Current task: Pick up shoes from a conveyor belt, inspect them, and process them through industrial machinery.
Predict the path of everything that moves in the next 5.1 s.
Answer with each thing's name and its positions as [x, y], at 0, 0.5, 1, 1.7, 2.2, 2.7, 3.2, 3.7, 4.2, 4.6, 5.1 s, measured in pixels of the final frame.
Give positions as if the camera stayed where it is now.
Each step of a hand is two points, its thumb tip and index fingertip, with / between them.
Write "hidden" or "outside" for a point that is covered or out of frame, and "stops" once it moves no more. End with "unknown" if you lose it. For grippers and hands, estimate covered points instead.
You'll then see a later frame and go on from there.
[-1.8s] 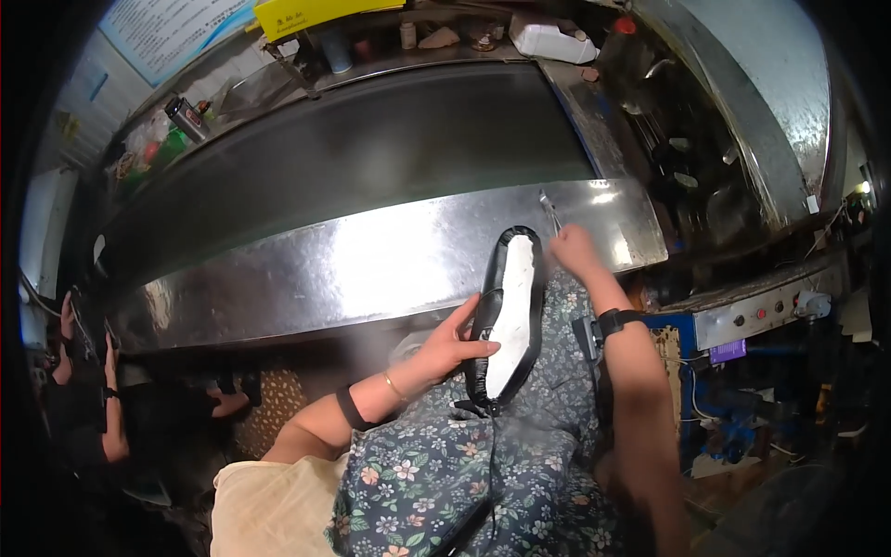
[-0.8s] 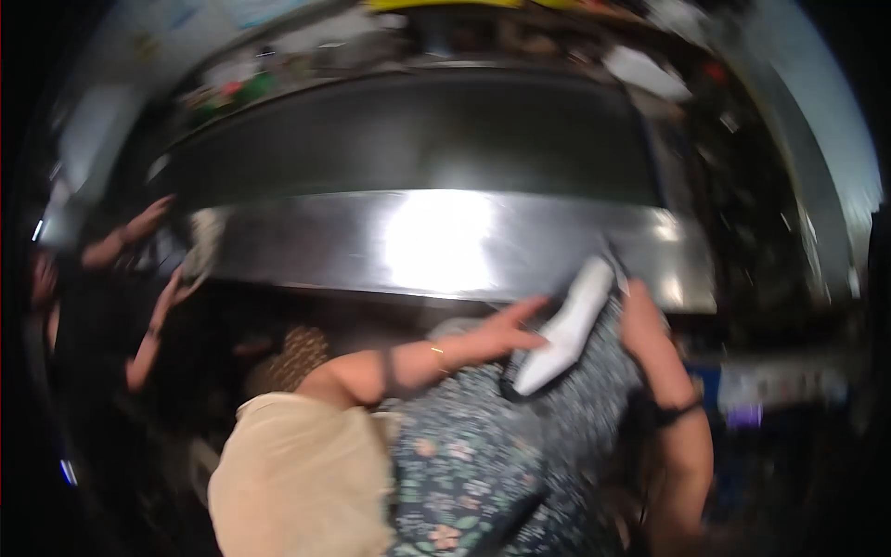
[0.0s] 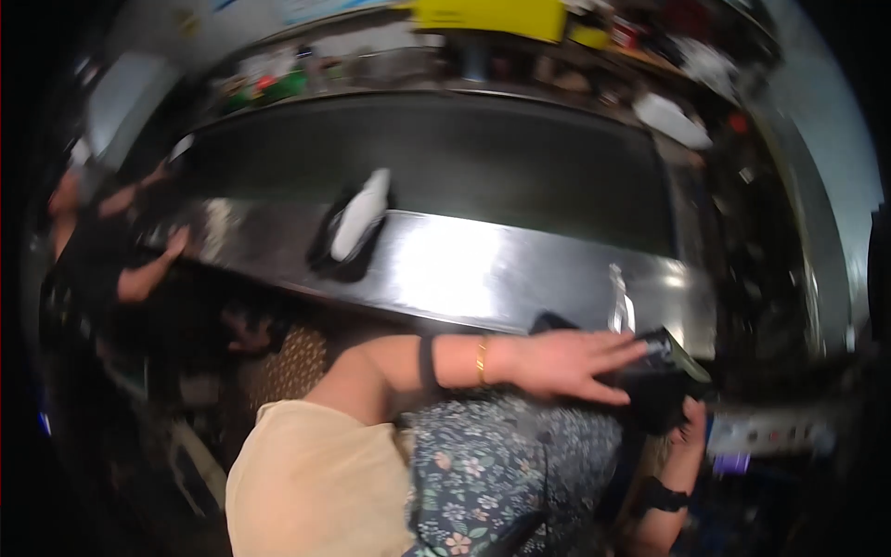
black shoe with white insole: [654, 379] [720, 287] hidden hidden hidden hidden hidden hidden hidden hidden hidden
black shoe with white insole: [354, 227] [354, 227] [367, 235] [433, 254] [640, 411] [609, 433] [631, 424] [620, 427] [622, 417] [606, 397] [604, 405]
left hand: [580, 387]/[630, 387] [521, 368]/[544, 350] [377, 224]/[364, 192] [439, 245]/[409, 211] [564, 406]/[613, 348] [663, 352]/[665, 361] [660, 394]/[676, 354] [645, 395]/[655, 352] [651, 356]/[662, 344] [606, 380]/[613, 358] [665, 345]/[668, 352]
right hand: [693, 393]/[675, 361] [731, 299]/[733, 291] [639, 380]/[636, 372] [626, 386]/[630, 374] [719, 394]/[726, 367] [645, 404]/[666, 376] [665, 434]/[651, 413] [641, 409]/[649, 407] [621, 427]/[638, 409] [593, 410]/[632, 399] [632, 423]/[642, 404]

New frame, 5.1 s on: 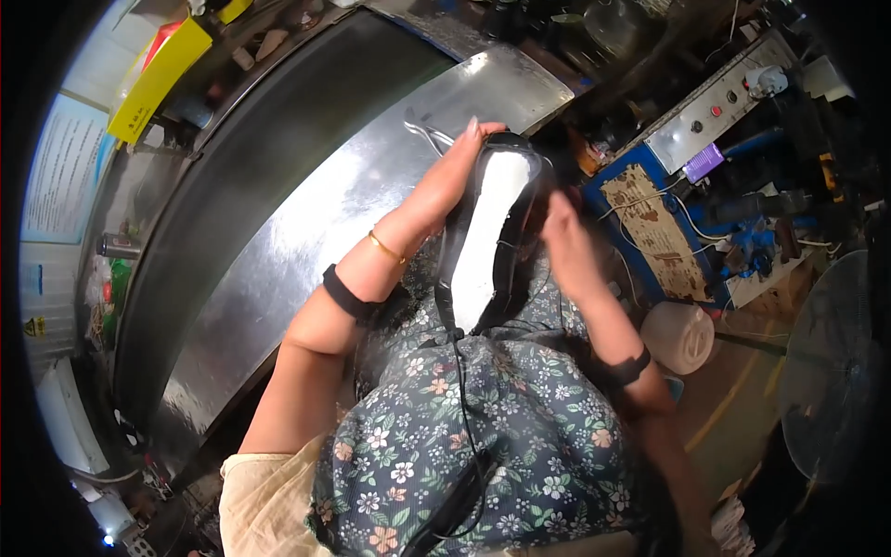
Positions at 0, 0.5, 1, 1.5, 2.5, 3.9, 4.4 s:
black shoe with white insole: [489, 234] [506, 232] [506, 213] [499, 232] [538, 284] [543, 20] [543, 20]
left hand: [475, 132]/[502, 133] [518, 185]/[516, 149] [516, 164]/[520, 143] [515, 228]/[507, 142] [433, 148]/[426, 134] [421, 164]/[412, 136] [420, 153]/[412, 125]
right hand: [537, 222]/[539, 197] [528, 167]/[513, 152] [527, 175]/[517, 139] [512, 210]/[521, 146] [619, 254]/[584, 247] [500, 81]/[488, 79] [479, 195]/[478, 187]

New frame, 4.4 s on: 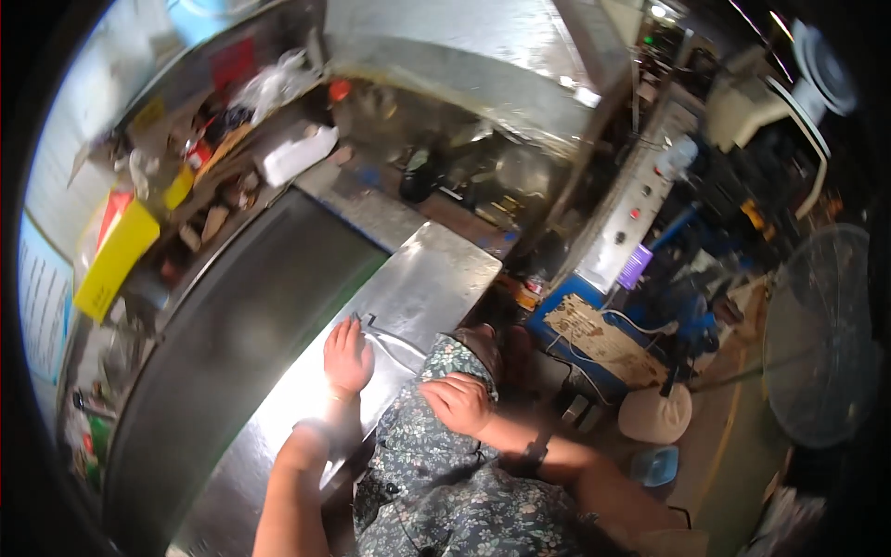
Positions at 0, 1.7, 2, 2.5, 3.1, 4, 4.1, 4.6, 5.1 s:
left hand: [367, 348]/[355, 322] [273, 460]/[246, 461] [270, 460]/[244, 464] [272, 459]/[247, 462] stops
right hand: [428, 394]/[425, 388] [446, 277]/[444, 268] [434, 272]/[437, 248] stops

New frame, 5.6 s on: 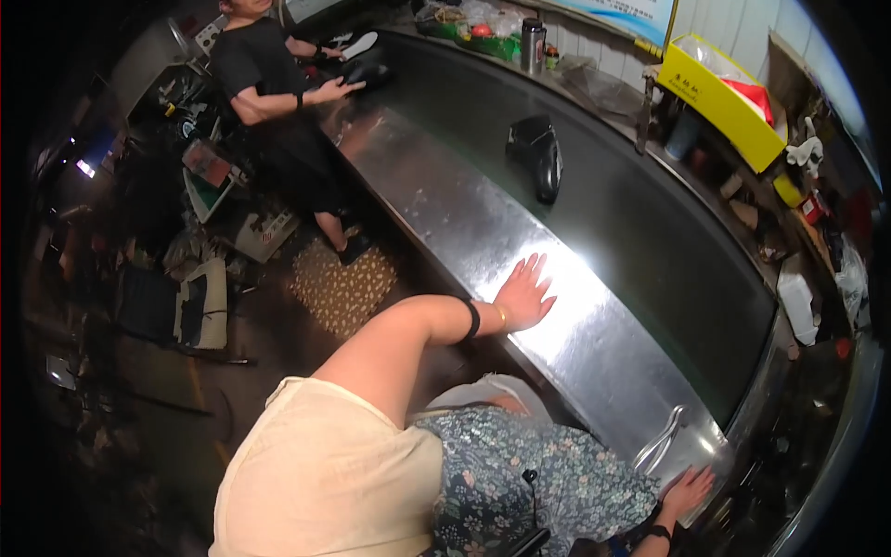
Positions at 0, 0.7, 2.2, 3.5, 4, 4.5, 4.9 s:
black shoe with white insole: [536, 156] [536, 156] [536, 156] [536, 156] [536, 156] [536, 156] [601, 193]
right hand: [691, 473]/[708, 472] [688, 476]/[702, 474] [687, 476]/[703, 476] [688, 477]/[704, 477] [688, 476]/[703, 476] [673, 505]/[689, 499] outside

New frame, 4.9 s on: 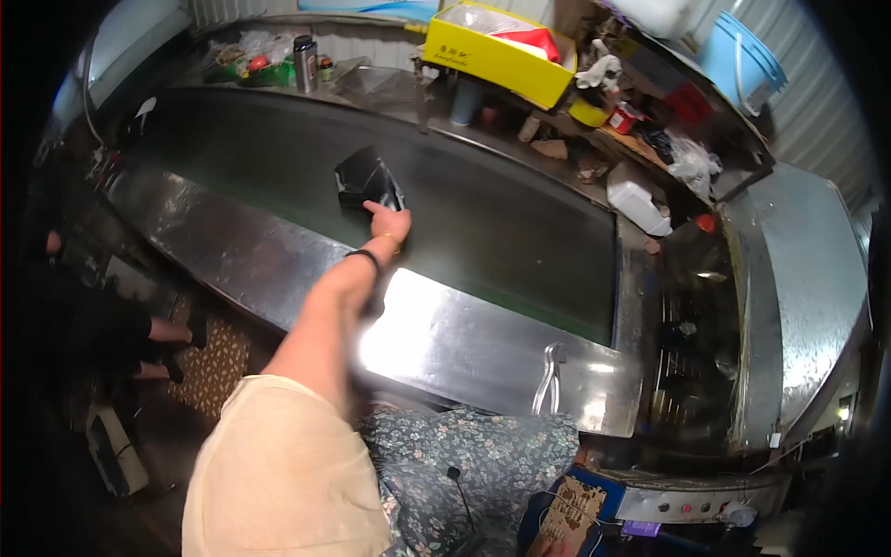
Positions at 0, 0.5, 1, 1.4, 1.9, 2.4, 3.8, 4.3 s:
black shoe with white insole: [370, 184] [619, 479] outside outside [592, 549] [580, 538] [561, 522] [561, 518]
left hand: [404, 215]/[361, 203] [470, 429]/[484, 373] [601, 487]/[584, 504] [564, 481]/[587, 459] [566, 487]/[586, 462] [570, 477]/[591, 453] [576, 472]/[588, 465] [578, 479]/[589, 465]
right hand: [572, 525]/[578, 520] [617, 444]/[623, 422] [536, 545]/[575, 528] [527, 510]/[543, 497] [549, 503]/[540, 488] [531, 513]/[540, 497] [585, 478]/[585, 461] [582, 485]/[595, 466]

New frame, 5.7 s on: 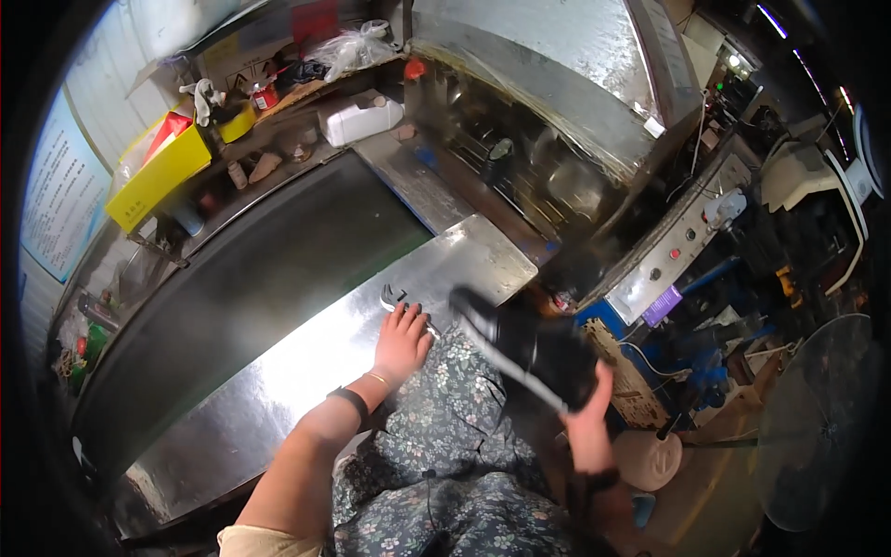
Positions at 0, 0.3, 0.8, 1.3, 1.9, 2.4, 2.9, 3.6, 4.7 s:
black shoe with white insole: [526, 351] [555, 211] [510, 188] [510, 188] [502, 196] [481, 198] hidden hidden hidden
left hand: [426, 337]/[421, 316] [432, 338]/[429, 317] [427, 337]/[425, 316] [428, 317]/[426, 300] [419, 326]/[416, 307] [411, 334]/[406, 312] [433, 322]/[425, 308] [366, 366]/[358, 343] [286, 437]/[279, 400]
right hand: [594, 367]/[578, 345] [513, 227]/[518, 218] [458, 411]/[462, 379] [504, 310]/[504, 296] [510, 200]/[512, 215] [499, 215]/[502, 207] [463, 235]/[467, 221] [495, 271]/[500, 249] [441, 344]/[434, 319]

